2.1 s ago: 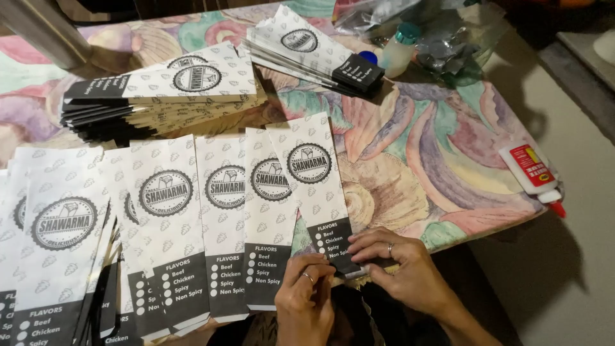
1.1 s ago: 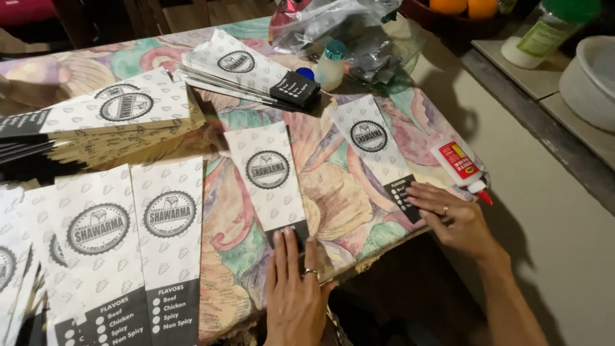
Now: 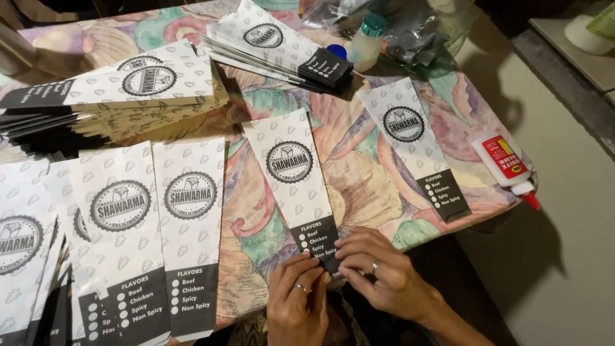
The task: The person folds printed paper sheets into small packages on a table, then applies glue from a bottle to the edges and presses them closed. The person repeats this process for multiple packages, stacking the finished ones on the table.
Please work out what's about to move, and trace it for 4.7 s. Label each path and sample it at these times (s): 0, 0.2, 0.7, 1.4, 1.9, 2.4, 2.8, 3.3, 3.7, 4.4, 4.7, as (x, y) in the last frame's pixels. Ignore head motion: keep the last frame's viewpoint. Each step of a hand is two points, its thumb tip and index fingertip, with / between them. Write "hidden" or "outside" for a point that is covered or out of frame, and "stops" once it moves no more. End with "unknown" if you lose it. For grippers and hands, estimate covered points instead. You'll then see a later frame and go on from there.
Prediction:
shawarma paper sleeve: (298, 190) (298, 190) (297, 189) (374, 164) (383, 166) stops
shawarma paper sleeve: (191, 234) (191, 234) (191, 234) (191, 234) (191, 234) (264, 205) (294, 202) (298, 196) (298, 194) (301, 189) (340, 178)
shawarma paper sleeve: (126, 240) (126, 240) (126, 240) (126, 240) (126, 240) (200, 218) (219, 214) stops
left hand: (328, 271)/(323, 273) (326, 269)/(321, 267) (315, 273)/(322, 241) (415, 233)/(413, 210) (346, 240)/(349, 219) (289, 274)/(262, 229) (253, 295)/(264, 252) (329, 284)/(324, 275) (327, 272)/(322, 270) (310, 272)/(325, 244) (359, 256)/(365, 229)
right hand: (338, 269)/(344, 269) (331, 266)/(337, 263) (391, 234)/(386, 233) (447, 222)/(444, 204) (450, 218)/(450, 202) (337, 280)/(332, 265) (321, 292)/(314, 265) (336, 286)/(329, 270) (334, 271)/(339, 272) (374, 247)/(369, 239) (411, 240)/(411, 225)

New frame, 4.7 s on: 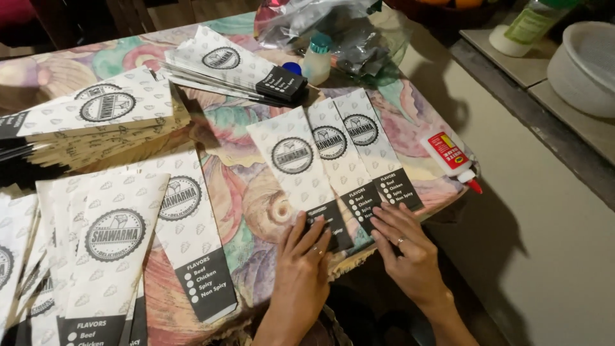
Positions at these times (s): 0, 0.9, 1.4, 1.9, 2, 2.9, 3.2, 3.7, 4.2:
shawarma paper sleeve: (189, 231) (193, 230) (205, 228) (206, 227) (206, 226) (209, 226) stops
left hand: (328, 255)/(331, 228) (236, 324)/(211, 305) (248, 314)/(236, 304) (237, 301)/(235, 301) (239, 300)/(234, 296) (229, 301)/(230, 300) (234, 301)/(232, 292) (219, 306)/(226, 291) (236, 303)/(236, 276)
right hand: (372, 233)/(370, 218) (275, 305)/(267, 287) (258, 311)/(249, 303) (245, 299)/(250, 297) (249, 295)/(250, 291) (252, 293)/(256, 291) (252, 292)/(253, 291) (253, 290)/(252, 290) (292, 270)/(268, 269)

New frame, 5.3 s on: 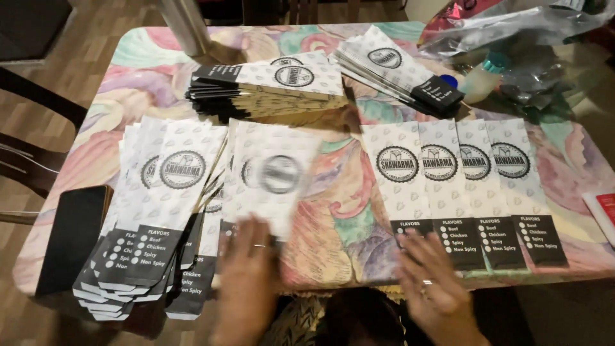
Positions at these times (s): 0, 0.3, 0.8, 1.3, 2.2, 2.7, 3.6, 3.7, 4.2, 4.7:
shawarma paper sleeve: (272, 202) (341, 204) (327, 194) (377, 202) (366, 200) (366, 200) (372, 198) stops
shawarma paper sleeve: hidden (298, 212) (297, 217) (297, 217) (297, 217) (297, 217) (297, 217) (297, 217) (297, 215) (320, 202)
left hand: (264, 265)/(264, 220) (312, 267)/(327, 223) (315, 239)/(303, 212) (352, 257)/(362, 233) (369, 284)/(366, 274) (366, 267)/(365, 264) (364, 273)/(380, 253) (365, 276)/(382, 253) (288, 293)/(302, 244) (336, 243)/(312, 214)
right hand: (394, 273)/(394, 254) (336, 299)/(336, 261) (351, 278)/(338, 263) (382, 255)/(398, 218) (375, 288)/(377, 273) (377, 273)/(382, 274) (421, 271)/(423, 254) (424, 273)/(426, 255) (379, 283)/(380, 261) (373, 279)/(372, 260)

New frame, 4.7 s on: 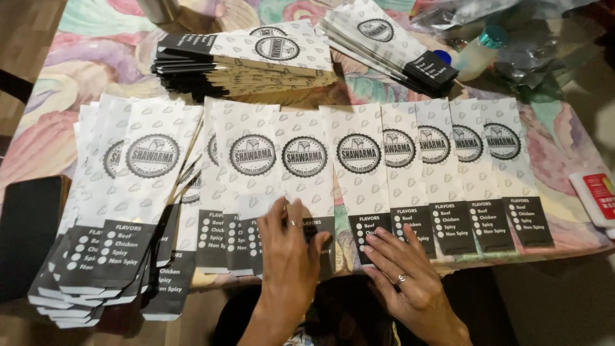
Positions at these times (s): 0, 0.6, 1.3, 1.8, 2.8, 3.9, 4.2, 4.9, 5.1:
shawarma paper sleeve: (307, 189) (306, 189) (306, 183) (302, 183) (320, 187) stops
shawarma paper sleeve: (253, 189) (253, 189) (253, 189) (253, 189) (253, 189) (253, 189) (253, 189) (257, 189) (284, 191)
shawarma paper sleeve: hidden (232, 200) (232, 200) (232, 200) (232, 200) (232, 200) (232, 200) (245, 191) (248, 189)
left hand: (325, 232)/(299, 202) (319, 232)/(290, 225) (307, 222)/(275, 202) (287, 223)/(276, 199) (335, 236)/(330, 204) (333, 262)/(330, 265) (334, 259)/(331, 259) (278, 264)/(279, 232) (301, 264)/(304, 236)
right hand: (366, 269)/(364, 250) (365, 271)/(365, 250) (366, 273)/(366, 251) (366, 274)/(366, 252) (366, 270)/(364, 250) (343, 265)/(348, 268) (339, 264)/(343, 259) (355, 270)/(332, 252) (351, 272)/(330, 253)

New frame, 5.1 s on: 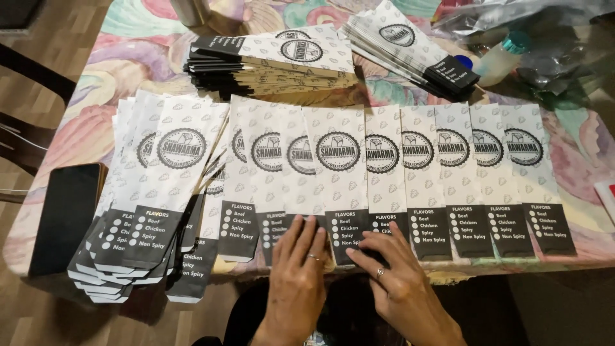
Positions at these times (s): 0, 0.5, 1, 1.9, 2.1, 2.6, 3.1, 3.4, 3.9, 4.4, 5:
shawarma paper sleeve: (271, 184) (271, 185) (273, 185) (256, 184) (257, 184) (257, 184) (256, 185) (268, 185) (272, 184) stops
shawarma paper sleeve: (239, 178) (239, 178) (238, 179) (224, 180) (224, 180) (224, 180) (224, 180) (224, 180) (224, 180) (224, 180) (229, 181)
left hand: (318, 260)/(322, 232) (288, 234)/(264, 211) (268, 237)/(262, 215) (291, 261)/(285, 244) (312, 273)/(311, 257) (311, 261)/(309, 258) (281, 260)/(287, 243) (278, 263)/(283, 236) (268, 272)/(265, 258) (267, 262)/(262, 256) (262, 261)/(244, 238)
right hand: (367, 270)/(348, 249) (328, 275)/(323, 252) (314, 281)/(316, 256) (317, 279)/(315, 258) (316, 278)/(321, 263) (319, 264)/(324, 264) (323, 265)/(320, 258) (324, 275)/(310, 257) (280, 282)/(277, 263) (277, 265)/(278, 259) (293, 275)/(272, 252)

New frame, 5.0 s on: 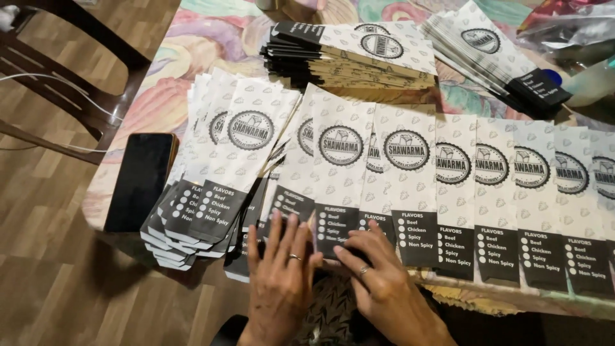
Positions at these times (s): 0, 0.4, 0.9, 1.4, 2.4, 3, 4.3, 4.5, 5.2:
shawarma paper sleeve: (300, 169) (300, 172) (298, 174) (300, 174) (299, 147) hidden hidden hidden hidden
left hand: (320, 254)/(306, 227) (315, 270)/(295, 229) (286, 259)/(285, 245) (288, 248)/(284, 242) unknown
right hand: (349, 272)/(335, 246) (348, 262)/(333, 247) (294, 266)/(294, 251) (301, 257)/(303, 250) outside outside outside outside outside

